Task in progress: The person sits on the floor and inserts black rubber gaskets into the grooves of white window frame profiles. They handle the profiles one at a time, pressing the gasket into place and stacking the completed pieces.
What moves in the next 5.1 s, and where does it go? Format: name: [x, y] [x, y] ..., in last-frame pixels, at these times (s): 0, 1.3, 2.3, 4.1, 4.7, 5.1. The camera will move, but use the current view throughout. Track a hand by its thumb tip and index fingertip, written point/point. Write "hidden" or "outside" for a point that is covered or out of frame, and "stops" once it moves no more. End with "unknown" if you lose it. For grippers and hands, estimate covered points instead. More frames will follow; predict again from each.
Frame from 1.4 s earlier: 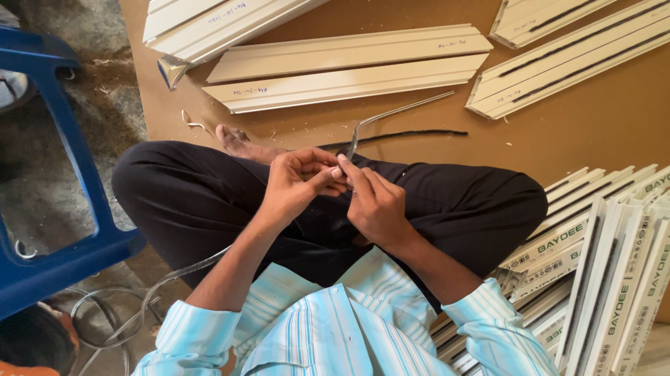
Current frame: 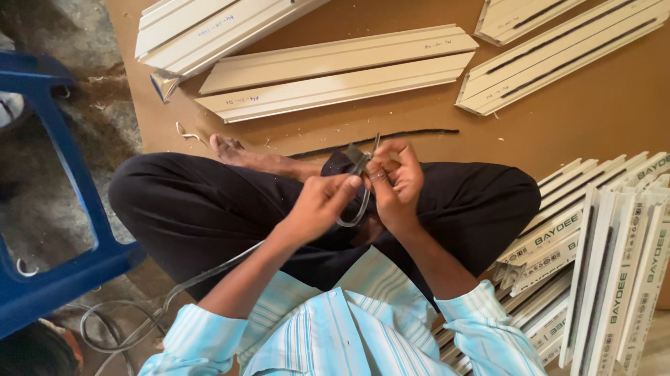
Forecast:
short black gasket strip: [360, 212] [340, 207] [332, 203] hidden [492, 100] [491, 94]
long coiled grey gasket cord: [183, 285] [196, 285] [182, 295] [395, 300] [364, 155] [364, 155]
small flat metal blade: [357, 158] [375, 166] [314, 129] [332, 127] stops
left hand: [356, 182]/[356, 194] [325, 185]/[320, 206] [335, 182]/[337, 193] [373, 223]/[373, 196] [335, 124]/[345, 71] [324, 122]/[326, 68]
right hand: [370, 164]/[381, 155] [387, 173]/[381, 161] [327, 134]/[318, 119] unknown

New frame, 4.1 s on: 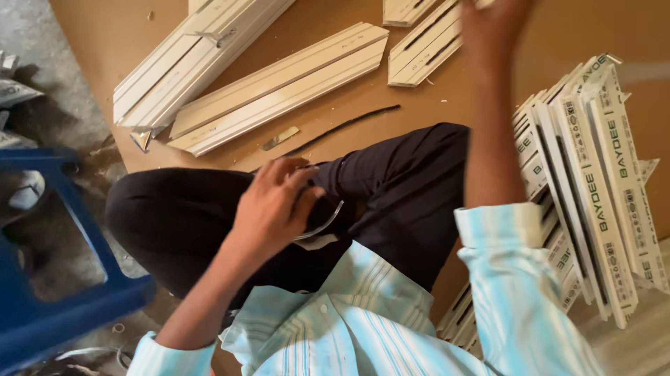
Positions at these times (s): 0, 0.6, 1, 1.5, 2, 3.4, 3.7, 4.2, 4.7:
white mitred window profile: [277, 77] [277, 77] [277, 77] [278, 85] [273, 92] [271, 108] stops
white mitred window profile: [286, 101] [286, 101] [286, 101] [286, 106] [280, 113] [277, 127] stops
short black gasket strip: hidden [433, 73] [430, 69] [441, 73] [442, 51] [427, 81] stops
long coiled grey gasket cord: [314, 232] [238, 110] [238, 110] [238, 110] hidden hidden hidden hidden hidden
left hand: [318, 193]/[314, 170] [291, 135]/[284, 88] [285, 137]/[272, 92] [282, 130]/[265, 77] [283, 136]/[272, 79] [270, 141]/[267, 97] stops

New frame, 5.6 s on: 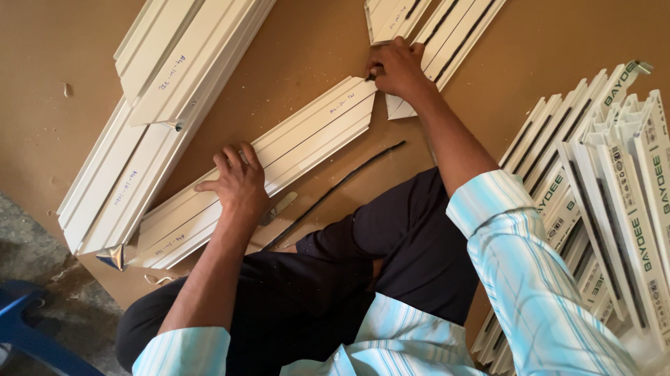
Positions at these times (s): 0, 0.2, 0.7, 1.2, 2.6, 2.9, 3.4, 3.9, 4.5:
short black gasket strip: [415, 88] [412, 89] [413, 92] [417, 94] [411, 91] [404, 87] [406, 85] [404, 77] [373, 67]
left hand: [263, 197]/[240, 144] [263, 197]/[241, 144] [260, 196]/[241, 144] [260, 195]/[242, 144] [260, 190]/[243, 144] [262, 188]/[246, 142] [263, 184]/[246, 141] [266, 184]/[248, 136] [261, 178]/[245, 132]
right hand: [379, 75]/[370, 77] [374, 77]/[366, 77] [372, 76]/[366, 75] [382, 75]/[373, 74] [366, 84]/[365, 76] [348, 93]/[351, 69] [340, 95]/[341, 70] [369, 117]/[354, 77] [331, 152]/[299, 119]

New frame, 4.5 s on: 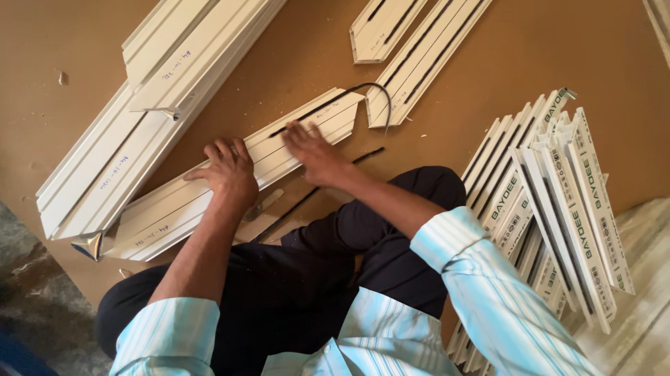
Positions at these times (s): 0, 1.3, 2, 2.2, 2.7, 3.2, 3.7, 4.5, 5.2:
short black gasket strip: [353, 89] [273, 134] [271, 134] [264, 140] [238, 153] [234, 155] stops
short black gasket strip: [312, 192] [312, 192] [312, 192] [312, 192] [312, 192] [312, 192] [312, 192] [311, 192] [385, 170]
left hand: [244, 183]/[232, 140] [244, 178]/[231, 140] [244, 177]/[233, 139] [244, 178]/[231, 139] [243, 176]/[231, 138] [248, 174]/[236, 136] [255, 184]/[246, 130] [262, 168]/[241, 123] [273, 175]/[253, 132]
right hand: [313, 162]/[284, 130] [296, 168]/[263, 135] [323, 151]/[311, 104] [319, 152]/[302, 107] [299, 164]/[272, 127] [340, 132]/[323, 106] [333, 174]/[326, 168] [263, 231]/[258, 224] [387, 113]/[389, 108]

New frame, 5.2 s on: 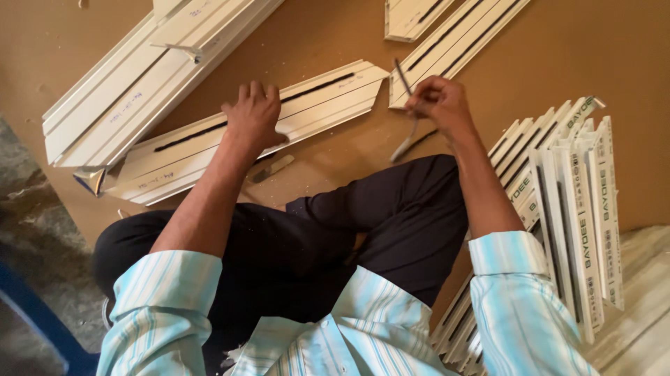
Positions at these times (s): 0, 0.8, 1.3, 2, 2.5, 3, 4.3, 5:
short black gasket strip: [400, 153] [434, 142] [435, 147] [432, 144] [424, 141] stops
left hand: [284, 142]/[271, 94] [278, 161]/[278, 93] [280, 160]/[273, 94] [269, 154]/[263, 96] [269, 153]/[263, 97] [264, 144]/[263, 98] stops
right hand: [410, 96]/[414, 91] [409, 90]/[405, 85] [400, 97]/[395, 93] [394, 102]/[392, 101] [390, 96]/[387, 95] stops

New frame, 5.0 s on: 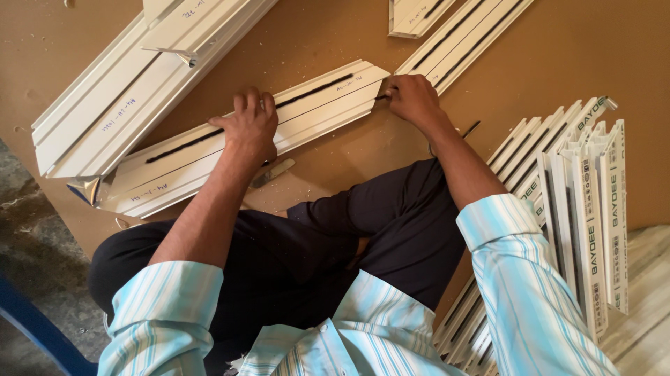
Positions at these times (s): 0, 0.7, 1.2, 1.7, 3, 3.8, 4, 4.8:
short black gasket strip: [430, 143] [430, 142] [425, 142] [428, 129] [397, 92] [344, 109] [343, 108] [337, 112]
right hand: [393, 94]/[387, 93] [392, 93]/[388, 94] [378, 95]/[380, 93] [374, 97]/[388, 51] [315, 126]/[337, 56] [324, 147]/[339, 102] [327, 143]/[333, 103] [338, 153]/[329, 115]

